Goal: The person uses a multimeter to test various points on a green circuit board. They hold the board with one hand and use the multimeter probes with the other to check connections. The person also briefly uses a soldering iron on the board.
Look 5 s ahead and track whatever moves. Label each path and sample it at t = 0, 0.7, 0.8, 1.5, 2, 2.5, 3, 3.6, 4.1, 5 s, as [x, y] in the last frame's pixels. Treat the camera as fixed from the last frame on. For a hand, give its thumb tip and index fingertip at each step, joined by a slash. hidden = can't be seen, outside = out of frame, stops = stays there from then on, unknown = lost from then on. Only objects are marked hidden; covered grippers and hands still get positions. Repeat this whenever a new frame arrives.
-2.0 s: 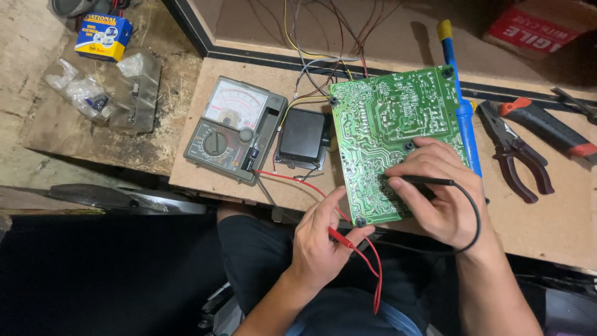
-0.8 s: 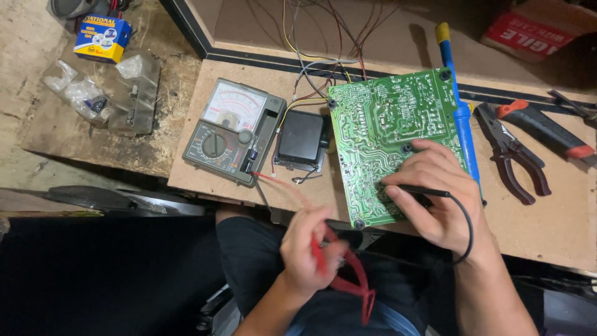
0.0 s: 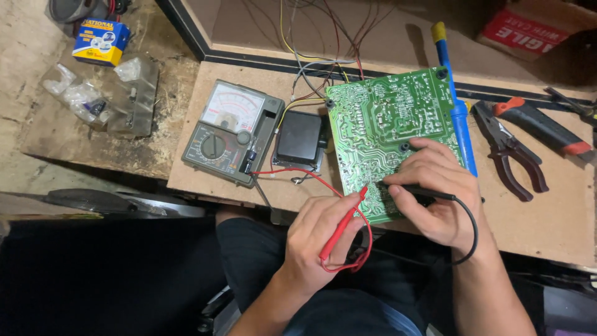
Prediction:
red multimeter probe: [341, 227] [351, 230] [350, 231] [344, 231] [348, 233] [351, 232] [351, 227] [348, 233] [325, 233] [333, 228]
left hand: [360, 216]/[356, 199] [365, 217]/[371, 198] [365, 215]/[370, 199] [361, 217]/[365, 198] [364, 219]/[369, 203] [366, 217]/[369, 198] [365, 212]/[370, 196] [364, 220]/[369, 204] [337, 230]/[326, 209] [348, 221]/[344, 209]

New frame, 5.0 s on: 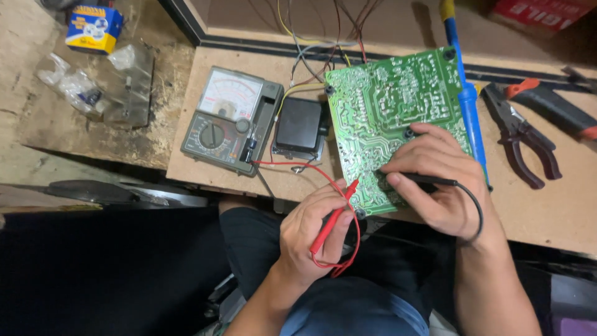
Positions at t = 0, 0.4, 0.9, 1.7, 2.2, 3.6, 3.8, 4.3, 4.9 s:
red multimeter probe: [332, 219] [333, 216] [289, 254] [112, 280] [330, 216] [330, 212] [330, 213] [320, 197] [321, 201]
left hand: [348, 212]/[344, 200] [350, 210]/[343, 198] [311, 245]/[309, 226] [138, 243]/[158, 252] [349, 209]/[349, 192] [348, 202]/[348, 190] [347, 201]/[347, 189] [336, 183]/[338, 172] [336, 184]/[337, 177]
right hand: [387, 175]/[385, 176] [388, 174]/[385, 178] [392, 175]/[391, 182] [399, 169]/[393, 157] [389, 179]/[385, 181] [388, 169]/[385, 163] [380, 172]/[376, 163] stops

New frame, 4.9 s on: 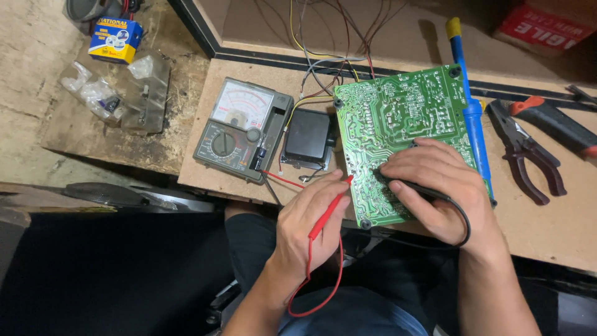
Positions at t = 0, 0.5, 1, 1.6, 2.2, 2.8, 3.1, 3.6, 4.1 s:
red multimeter probe: [329, 210] [323, 210] [323, 207] [312, 184] [318, 184] stops
black multimeter probe: [416, 187] [395, 177] [398, 177] [401, 176] [420, 185] hidden hidden hidden hidden
small black brush: [528, 140] [528, 140] [528, 140] [528, 140] [528, 140] [528, 140] [528, 146] [530, 148] [579, 202]
left hand: [344, 195]/[346, 187] [336, 199]/[336, 185] [334, 198]/[335, 184] [321, 179]/[321, 161] [327, 176]/[328, 161] stops
right hand: [390, 182]/[385, 178] [371, 179]/[364, 171] [371, 180]/[363, 176] [372, 175]/[368, 169] [388, 174]/[387, 181] [584, 172]/[563, 159] [558, 157]/[554, 150] [551, 165]/[551, 169] [576, 160]/[582, 155]

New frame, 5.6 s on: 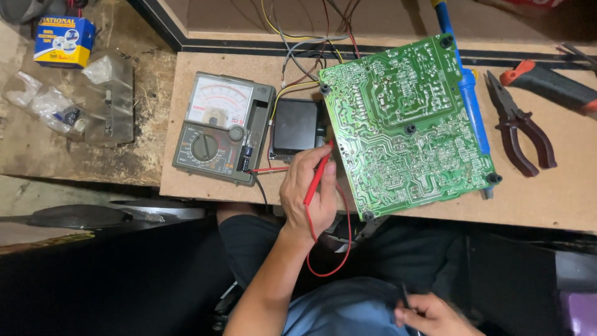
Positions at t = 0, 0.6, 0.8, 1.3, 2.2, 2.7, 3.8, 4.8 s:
red multimeter probe: [318, 175] [319, 175] [321, 177] [320, 177] [327, 178] [332, 181] [332, 177] [333, 174]
small black brush: [408, 306] [411, 141] [413, 136] [384, 152] [387, 186] [417, 198] [491, 192] outside
left hand: [330, 166]/[326, 150] [329, 167]/[326, 151] [332, 166]/[330, 150] [331, 165]/[330, 149] [338, 165]/[336, 146] [341, 168]/[345, 143] stops
right hand: [396, 313]/[401, 326] [388, 156]/[385, 150] [389, 137]/[383, 132] [368, 164]/[376, 182] [367, 180]/[377, 188] [396, 218]/[391, 211] [461, 189]/[457, 181] outside

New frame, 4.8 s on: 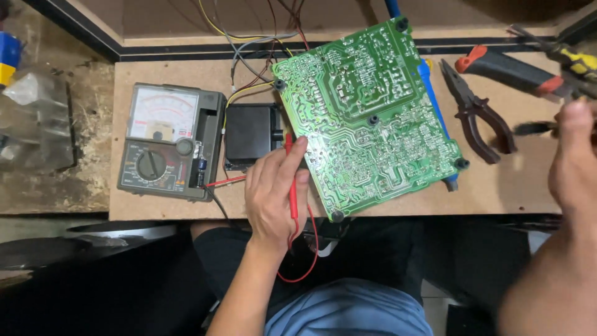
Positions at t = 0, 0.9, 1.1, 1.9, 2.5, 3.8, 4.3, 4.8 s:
green circuit board: [368, 120] [373, 117] [373, 117] [373, 120] [370, 121] [373, 116] [372, 107] [370, 114]
red multimeter probe: [292, 182] [300, 179] [300, 179] [296, 182] [295, 184] [295, 179] [296, 170] [295, 178]
small black brush: [560, 127] [525, 112] [528, 111] [543, 172] [533, 111] [497, 121] stops
left hand: [301, 172]/[301, 146] [308, 169]/[306, 141] [308, 169]/[306, 141] [305, 172]/[306, 142] [304, 171]/[302, 143] [307, 166]/[308, 134] [309, 163]/[309, 130] [304, 164]/[303, 138]
right hand: [577, 106]/[562, 123] [517, 120]/[525, 113] [521, 120]/[528, 107] [550, 176]/[564, 172] [535, 120]/[541, 97] unknown

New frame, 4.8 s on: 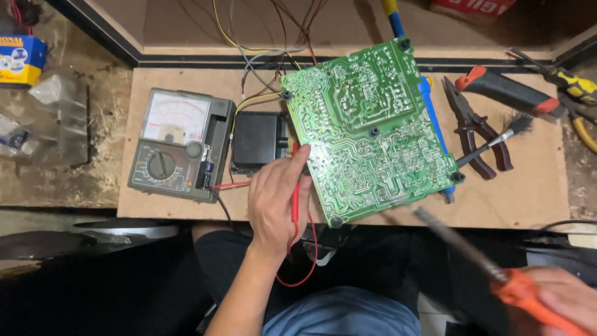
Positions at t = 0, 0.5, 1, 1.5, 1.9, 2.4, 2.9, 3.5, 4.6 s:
orange-handled soldering iron: [499, 275] [474, 279] [476, 283] [483, 287] [494, 290] [489, 290] [495, 291] [476, 291] [505, 295]
right hand: [546, 298]/[516, 284] [513, 319]/[503, 285] outside/[499, 295] outside/[512, 298] outside/[520, 303] outside/[514, 302] outside/[524, 306] outside/[500, 309] [536, 312]/[522, 335]

